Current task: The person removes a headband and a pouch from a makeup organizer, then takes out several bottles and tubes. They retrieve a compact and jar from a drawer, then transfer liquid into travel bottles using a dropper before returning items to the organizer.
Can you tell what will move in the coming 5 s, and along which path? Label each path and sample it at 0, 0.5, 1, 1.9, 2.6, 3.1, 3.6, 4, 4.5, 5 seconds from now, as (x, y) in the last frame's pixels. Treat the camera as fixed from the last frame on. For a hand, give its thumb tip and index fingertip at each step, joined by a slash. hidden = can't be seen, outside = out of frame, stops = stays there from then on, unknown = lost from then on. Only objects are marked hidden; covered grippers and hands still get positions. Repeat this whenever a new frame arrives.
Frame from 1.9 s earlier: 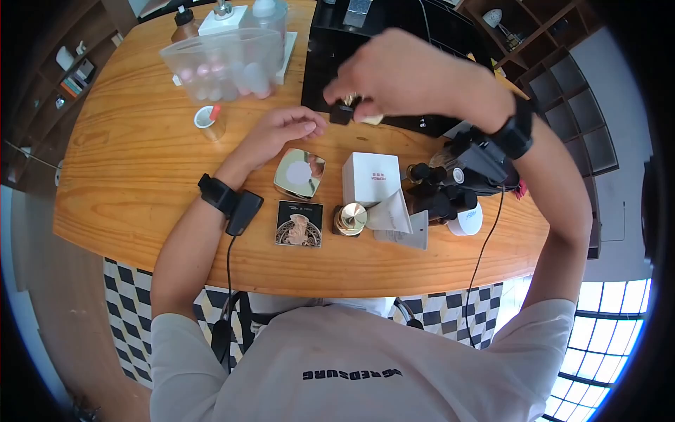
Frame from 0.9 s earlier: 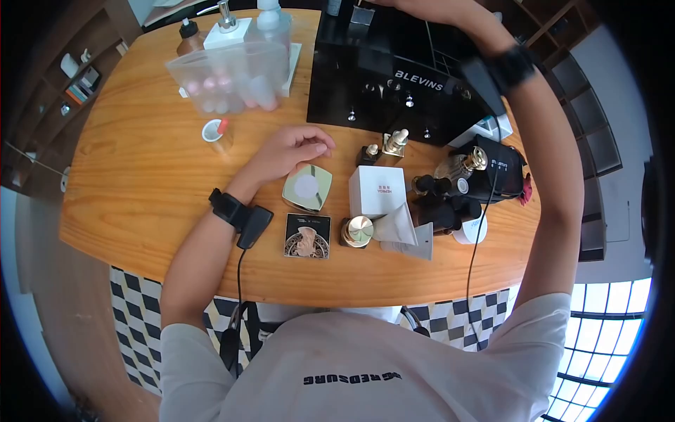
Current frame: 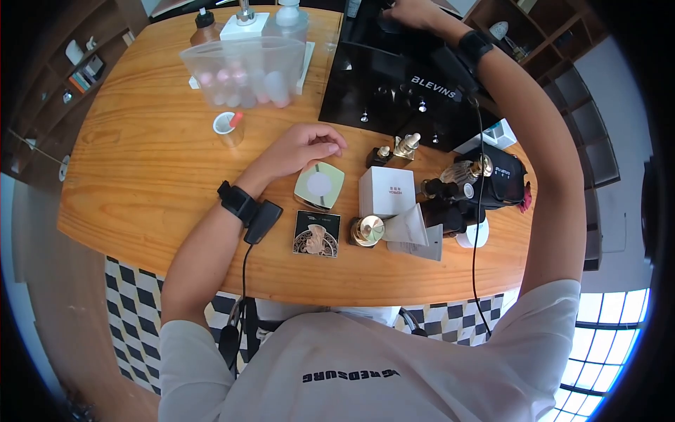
square glass bottle with round gold cap: (388, 8) (374, 101) (343, 152) (358, 148) stops
dark bottle with black cap and grey label: (352, 7) hidden hidden hidden outside (332, 143) stops
translucent zip pouch: (245, 73) (245, 73) (245, 73) (245, 73) (245, 73) (245, 73) (241, 73) (252, 69) (254, 72) (260, 73)
left hand: (337, 148)/(343, 149) (336, 149)/(329, 160) (327, 143)/(325, 154) (324, 156)/(321, 164) (313, 141)/(307, 151) (305, 137)/(306, 143) (288, 135)/(286, 148) (189, 92)/(197, 102) (194, 86)/(201, 94) (197, 85)/(197, 79)
right hand: (381, 12)/outside (370, 107)/(362, 80) (348, 165)/(329, 141) (362, 48)/(358, 35) outside (341, 141)/(332, 128) (262, 37)/(256, 34) (250, 36)/(245, 38) (248, 57)/(240, 54) (265, 84)/(258, 76)

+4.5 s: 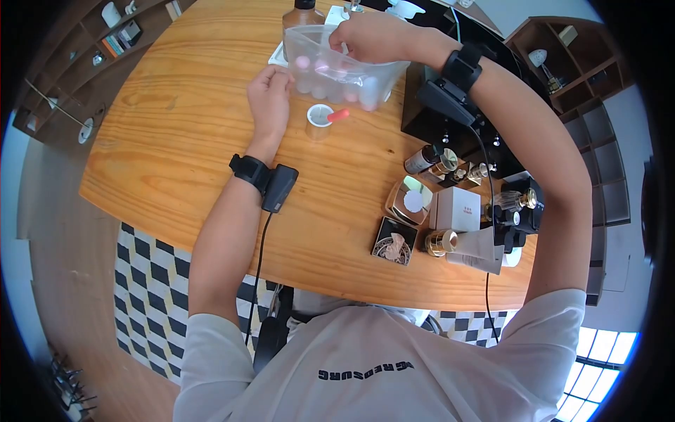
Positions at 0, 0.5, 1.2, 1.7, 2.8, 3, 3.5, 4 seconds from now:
frosted squeeze tube with pink cap: (352, 89) hidden hidden hidden hidden (387, 58) (357, 111) (353, 110)
frosted squeeze tube with pink cap: (370, 93) (370, 95) (370, 97) (367, 95) (401, 81) (411, 78) (373, 125) (375, 126)
left hand: (284, 68)/(291, 78) (287, 67)/(286, 61) (297, 62)/(295, 58) (296, 63)/(294, 61) unknown
right hand: (352, 54)/(341, 48) (362, 85)/(351, 74) (355, 64)/(341, 59) (361, 93)/(354, 79) unknown

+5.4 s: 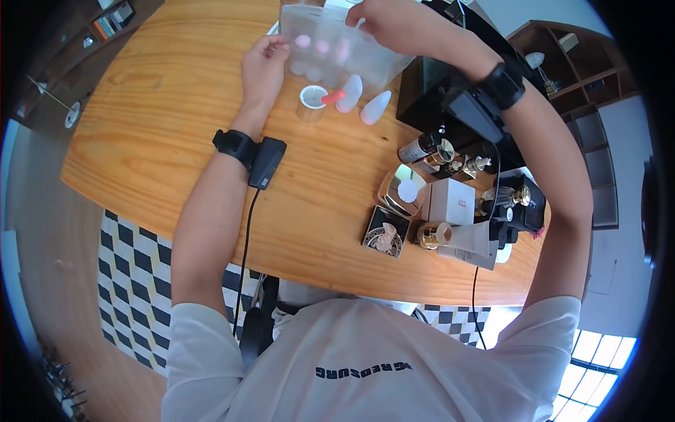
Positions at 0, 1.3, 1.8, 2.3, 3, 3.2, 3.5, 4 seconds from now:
translucent zip pouch: (342, 49) (340, 50) (341, 46) (345, 42) (344, 34) stops
clear travel bottle with pink cap: (301, 54) hidden (312, 17) (294, 9) (276, 61) (272, 66) stops
clear travel bottle with pink cap: (319, 59) (313, 42) hidden hidden (295, 62) (292, 66) (294, 79) (299, 70)
clear spray bottle with pink nozzle: (339, 60) hidden (348, 35) (355, 36) (314, 70) (315, 73) (322, 78) (319, 73)
left hand: (286, 45)/(288, 40) (286, 47)/(289, 39) (291, 44)/(287, 37) (292, 43)/(286, 39) (277, 70)/(278, 42) (278, 76)/(280, 57) (286, 80)/(288, 56) (292, 86)/(295, 56)
right hand: (369, 24)/(357, 20) (321, 33)/(329, 29) (331, 6)/(330, 0) outside (291, 53)/(286, 41) (295, 56)/(277, 44) (293, 63)/(272, 44) (325, 69)/(301, 56)

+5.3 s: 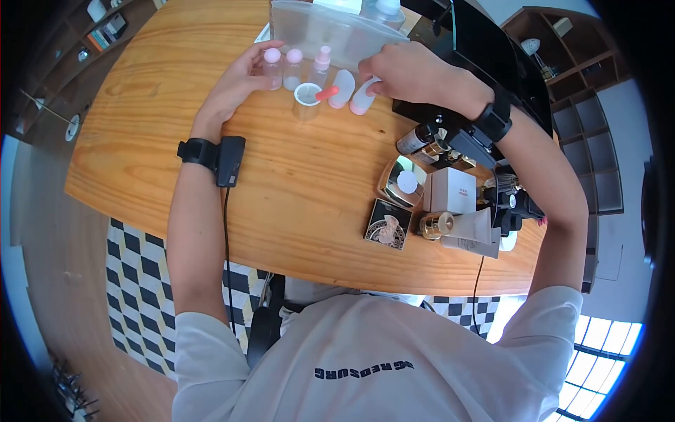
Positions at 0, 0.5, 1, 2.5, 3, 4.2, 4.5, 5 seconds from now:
left hand: (279, 80)/(284, 45) (279, 82)/(286, 48) (240, 68)/(258, 39) (430, 120)/(433, 120) (410, 124)/(409, 125) (412, 121)/(400, 133) (413, 121)/(401, 135) (411, 120)/(393, 143)
right hand: (373, 91)/(370, 77) (353, 81)/(365, 72) (370, 88)/(375, 74) (554, 185)/(546, 182) (543, 189)/(544, 184) (521, 186)/(530, 171) (539, 195)/(542, 183) (513, 218)/(524, 203)

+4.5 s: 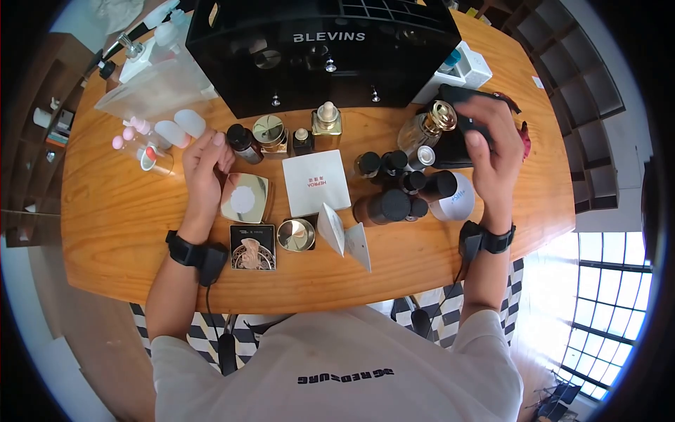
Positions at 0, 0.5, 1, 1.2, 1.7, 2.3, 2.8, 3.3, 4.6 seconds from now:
gold square dropper bottle: (327, 123) (327, 123) (327, 123) (327, 123) (327, 123) (327, 123) (317, 124) hidden outside
left hand: (221, 133)/(219, 153) (220, 133)/(217, 166) (265, 225)/(245, 201) (285, 243)/(263, 204) (255, 163)/(241, 112) (269, 162)/(268, 124) (267, 160)/(266, 125) (263, 164)/(263, 119) (262, 163)/(260, 124)
right hand: (457, 132)/(461, 108) (415, 188)/(434, 154) (431, 174)/(446, 162) (436, 164)/(447, 158) (447, 164)/(452, 157) (450, 142)/(443, 136) (312, 141)/(298, 118) (313, 137)/(299, 121) outside

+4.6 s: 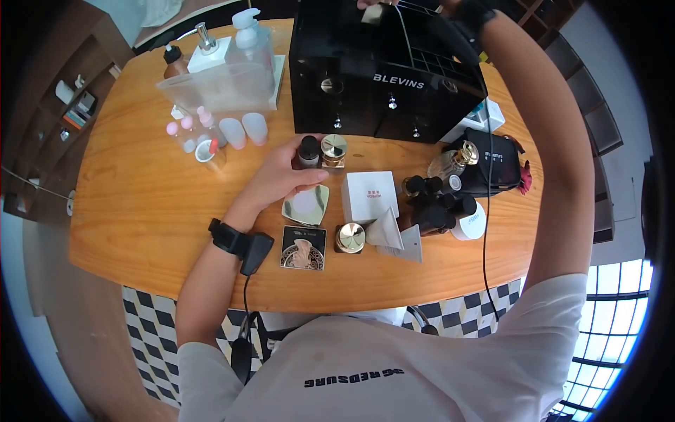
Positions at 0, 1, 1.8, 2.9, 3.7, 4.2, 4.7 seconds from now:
square glass bottle with round gold cap: (333, 151) (333, 151) (333, 151) (328, 157) (339, 16) (334, 28) (333, 21)
left hand: (327, 173)/(323, 141) (328, 175)/(325, 142) (326, 173)/(327, 143) (320, 169)/(314, 151) stops
right hand: (361, 9)/outside (356, 31)/(352, 21) (345, 62)/(331, 47) (338, 165)/(328, 141) (341, 14)/(336, 3) (335, 18)/outside (337, 15)/(330, 8)

